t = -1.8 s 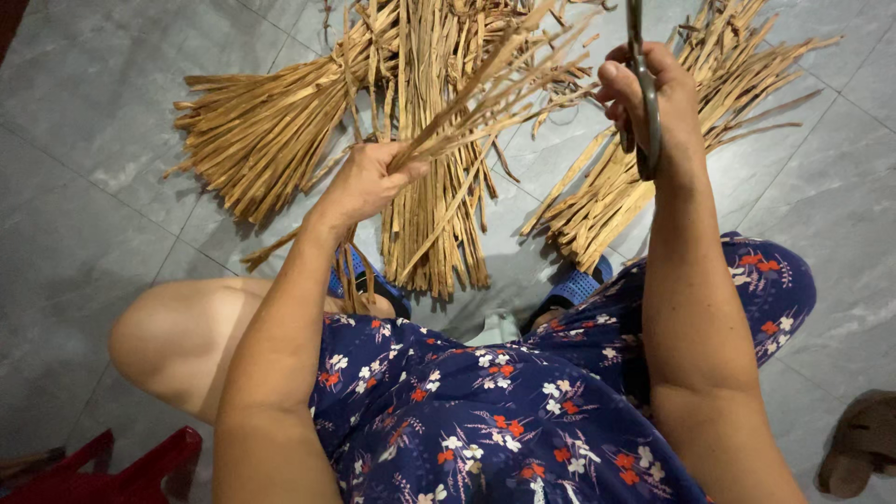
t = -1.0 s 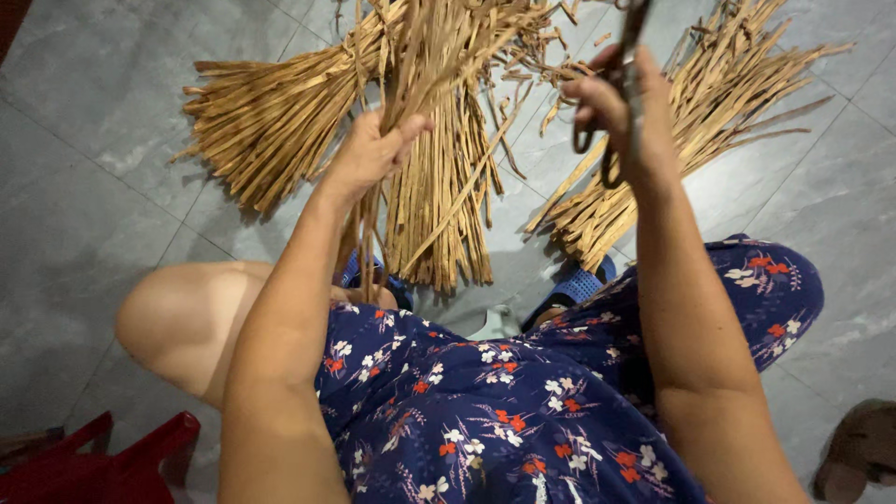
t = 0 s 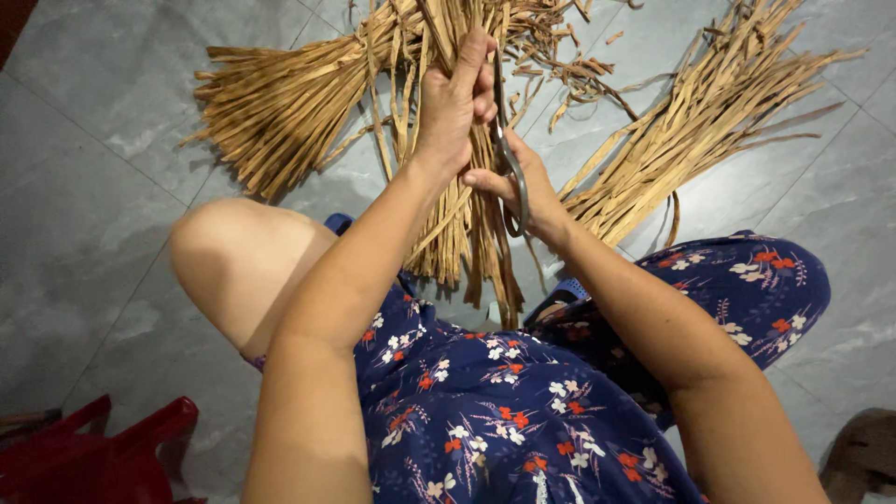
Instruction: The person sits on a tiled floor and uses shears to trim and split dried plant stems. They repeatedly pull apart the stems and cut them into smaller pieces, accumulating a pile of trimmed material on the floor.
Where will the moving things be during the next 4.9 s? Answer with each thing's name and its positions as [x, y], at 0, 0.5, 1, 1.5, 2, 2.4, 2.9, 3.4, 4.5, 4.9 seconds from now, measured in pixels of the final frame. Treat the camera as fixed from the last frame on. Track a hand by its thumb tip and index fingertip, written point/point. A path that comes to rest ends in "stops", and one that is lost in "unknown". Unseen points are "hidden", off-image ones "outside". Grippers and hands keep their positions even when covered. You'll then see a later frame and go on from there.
metal shears: [504, 143] [538, 145] [702, 101] outside outside [895, 158] [835, 142] [804, 115] [816, 95] [814, 92]
bunch of dried stems: [476, 119] [514, 133] [635, 147] [704, 131] [691, 167] hidden hidden hidden hidden hidden
bunch of dried stems: hidden hidden hidden hidden hidden hidden hidden [443, 152] [459, 138] [447, 127]
left hand: [475, 42]/[494, 55] [531, 54]/[530, 50] [625, 211]/[612, 143] [708, 157]/[694, 111] [671, 222]/[656, 177] [668, 217]/[642, 178] [496, 198]/[465, 155] [462, 186]/[434, 160] [466, 145]/[479, 133] [456, 141]/[468, 129]
right hand: [465, 176]/[476, 143] [495, 150]/[508, 133] [656, 66]/[682, 52] outside outside outside/[892, 132] [879, 101]/[829, 112] [863, 69]/[816, 77] [883, 32]/[831, 55] [873, 37]/[824, 68]

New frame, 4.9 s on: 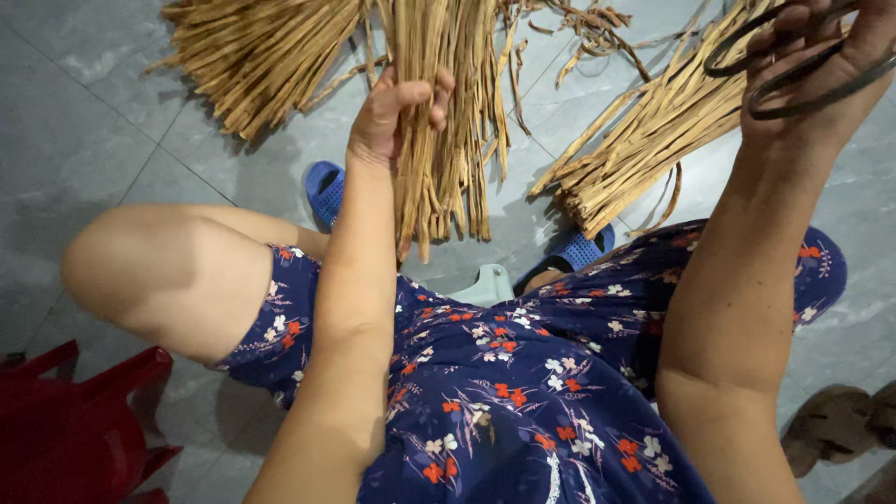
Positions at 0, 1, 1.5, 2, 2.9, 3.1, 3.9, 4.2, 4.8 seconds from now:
metal shears: [812, 56] [797, 52] [792, 48] [644, 50] [502, 88] [496, 145] [498, 193] [582, 101] [594, 100]
bunch of dried stems: [417, 70] [385, 39] [396, 36] [404, 21] outside [416, 2] outside outside [414, 6]
left hand: [426, 87]/[441, 75] [427, 30]/[429, 14] [401, 12]/[399, 0] unknown
right hand: outside/[828, 29] outside/[825, 15] outside/[799, 13] [657, 5]/outside [479, 121]/[505, 66] [472, 157]/[478, 129] [473, 198]/[470, 165] [545, 124]/[554, 90] [553, 125]/[574, 72]

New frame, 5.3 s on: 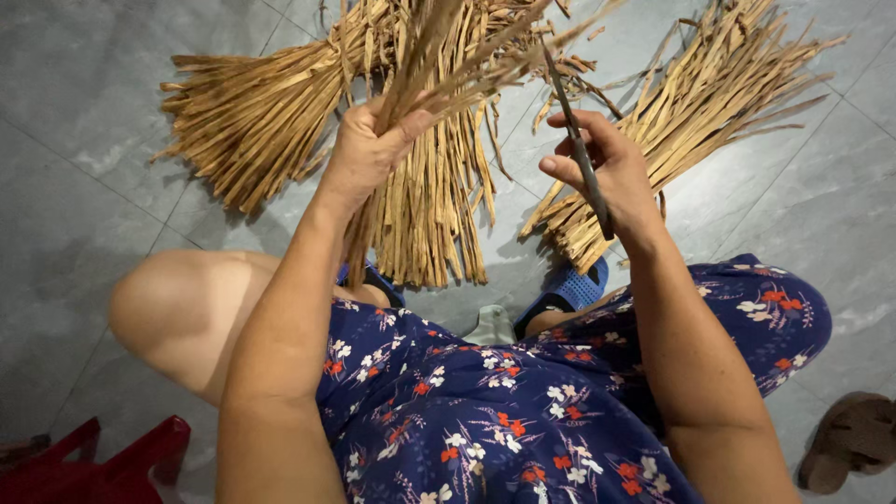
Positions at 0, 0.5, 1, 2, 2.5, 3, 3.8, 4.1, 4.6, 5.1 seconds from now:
metal shears: [577, 143] [572, 131] [552, 141] [626, 116] [651, 99] [648, 101] [606, 118] [606, 113] [608, 114] [599, 125]
bunch of dried stems: [399, 105] [415, 123] [420, 117] [378, 112] [357, 115] [350, 108] [347, 99] [347, 98] [352, 106] [358, 107]
left hand: [428, 118]/[436, 105] [436, 139]/[441, 130] [436, 131]/[438, 121] [406, 119]/[413, 114] [387, 128]/[390, 125] [379, 123]/[386, 117] [371, 114]/[368, 118] [372, 117]/[373, 128] [380, 124]/[382, 127] [383, 123]/[384, 128]
right hand: [543, 165]/[555, 124] [537, 152]/[550, 131] [521, 171]/[544, 121] [588, 124]/[598, 103] [627, 97]/[627, 80] [620, 100]/[621, 93] [584, 126]/[577, 110] [583, 122]/[578, 108] [575, 129]/[582, 115] [562, 135]/[572, 124]

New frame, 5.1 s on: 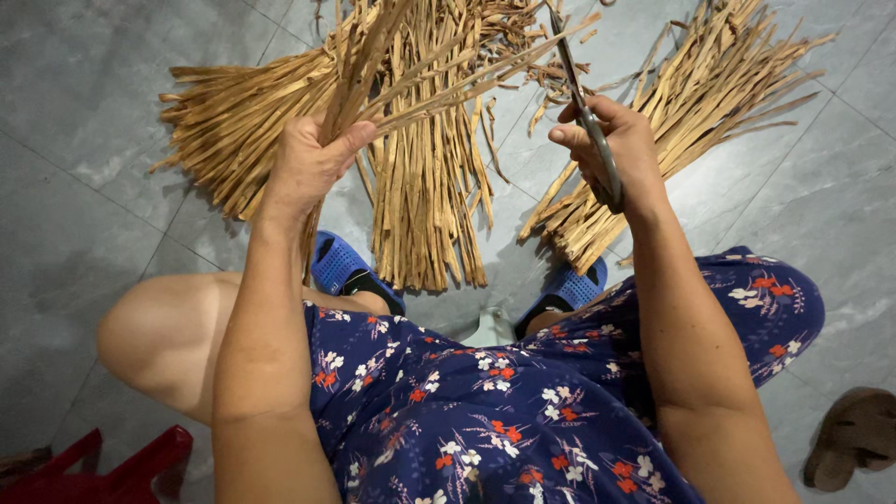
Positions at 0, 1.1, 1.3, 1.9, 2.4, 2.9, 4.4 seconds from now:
metal shears: [588, 119] [621, 103] [623, 100] [628, 99] [630, 96] [618, 99] outside
bunch of dried stems: [347, 112] [388, 125] [393, 133] [402, 135] [400, 135] [354, 87] [709, 155]
left hand: [372, 126]/[374, 132] [378, 136]/[379, 146] [386, 145]/[388, 138] [393, 153]/[395, 135] [387, 152]/[390, 140] [379, 90]/[387, 101] [728, 162]/[721, 104]
right hand: [551, 130]/[562, 119] [581, 110]/[597, 88] [585, 105]/[600, 87] [592, 97]/[599, 85] [595, 98]/[603, 93] [576, 105]/[593, 67] outside

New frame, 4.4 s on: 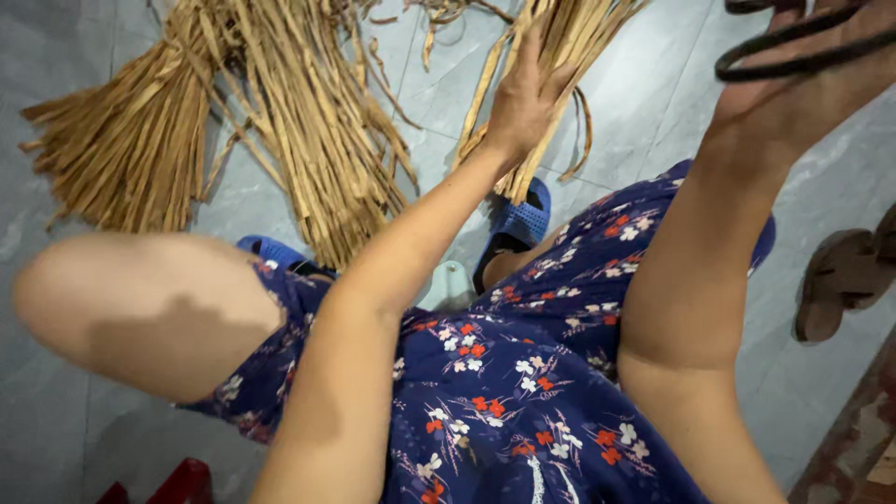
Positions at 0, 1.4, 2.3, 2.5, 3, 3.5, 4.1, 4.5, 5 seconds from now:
metal shears: [812, 35] [641, 2] outside outside outside outside [542, 9] [383, 106] [346, 107]
bunch of dried stems: hidden [271, 154] [214, 150] [242, 144] [197, 160] [186, 156] [219, 127] [180, 133] [183, 132]
left hand: [575, 65]/[544, 2] [302, 164]/[232, 149] [205, 105]/[195, 96] [274, 120]/[261, 98] [244, 114]/[238, 104] [237, 120]/[222, 101] [186, 97]/[204, 79] [156, 103]/[172, 85] [177, 126]/[174, 100]
right hand: outside outside outside outside outside outside outside [343, 109]/[349, 74] [321, 114]/[315, 94]

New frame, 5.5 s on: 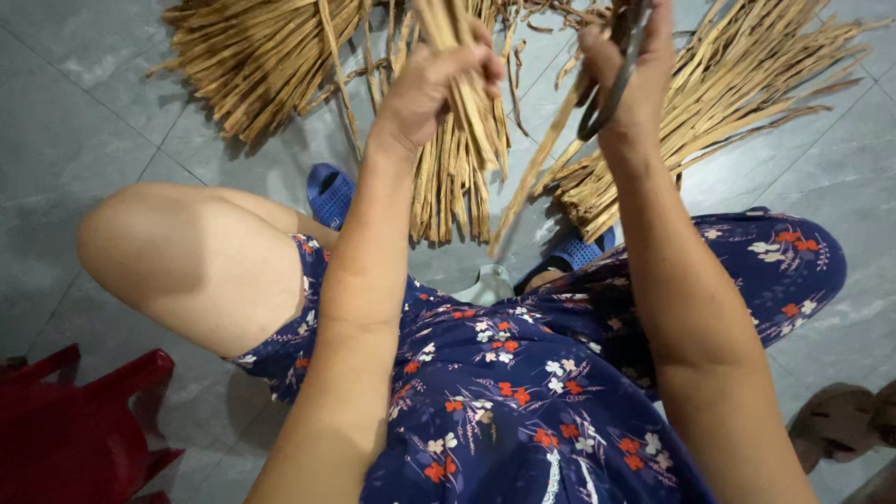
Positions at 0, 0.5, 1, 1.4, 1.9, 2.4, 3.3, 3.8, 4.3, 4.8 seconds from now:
metal shears: [616, 63] [631, 66] [643, 70] [609, 70] [624, 64] [585, 70] [489, 161] [581, 79] [615, 67] [610, 69]
bunch of dried stems: [455, 56] [558, 84] [442, 26] [468, 40] [496, 36] [565, 42] outside outside outside outside
left hand: [483, 52]/[493, 43] [571, 130]/[591, 124] [471, 13]/[489, 8] [521, 42]/[526, 22] [547, 65]/[562, 67] [563, 165]/[567, 138] outside outside [443, 13]/[451, 8] [432, 17]/[439, 11]
right hand: [581, 33]/[612, 0] [627, 2]/[647, 4] [636, 31]/[634, 24] [617, 37]/[597, 18] [596, 32]/[606, 15] [557, 79]/[587, 30] [463, 168]/[479, 127] [544, 105]/[574, 59] [576, 74]/[596, 36] [566, 73]/[590, 49]

